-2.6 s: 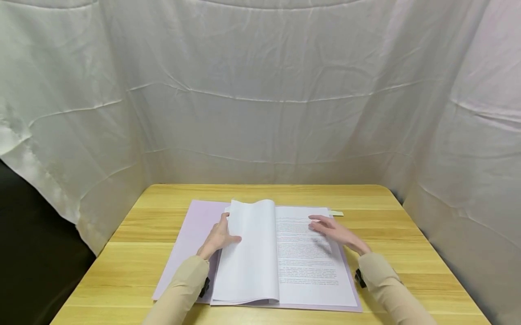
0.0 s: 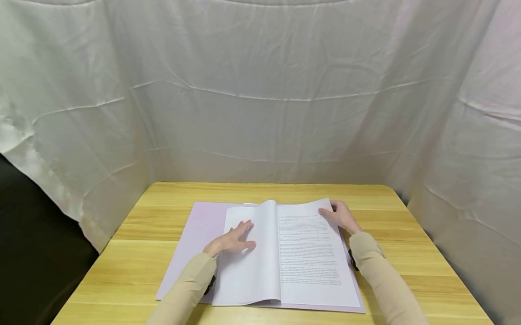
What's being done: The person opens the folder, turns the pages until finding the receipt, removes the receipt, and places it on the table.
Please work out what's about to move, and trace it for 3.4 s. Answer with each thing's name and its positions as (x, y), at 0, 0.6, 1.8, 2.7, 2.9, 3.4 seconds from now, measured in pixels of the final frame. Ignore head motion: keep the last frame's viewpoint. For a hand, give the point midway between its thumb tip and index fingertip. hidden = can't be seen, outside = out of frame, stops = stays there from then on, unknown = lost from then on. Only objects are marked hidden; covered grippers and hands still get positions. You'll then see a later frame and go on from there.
white printed page: (312, 252) (310, 251) (310, 248) (305, 246) (302, 246) (293, 246)
right hand: (321, 208) (320, 212) (321, 222) (319, 221) (316, 222) (305, 222)

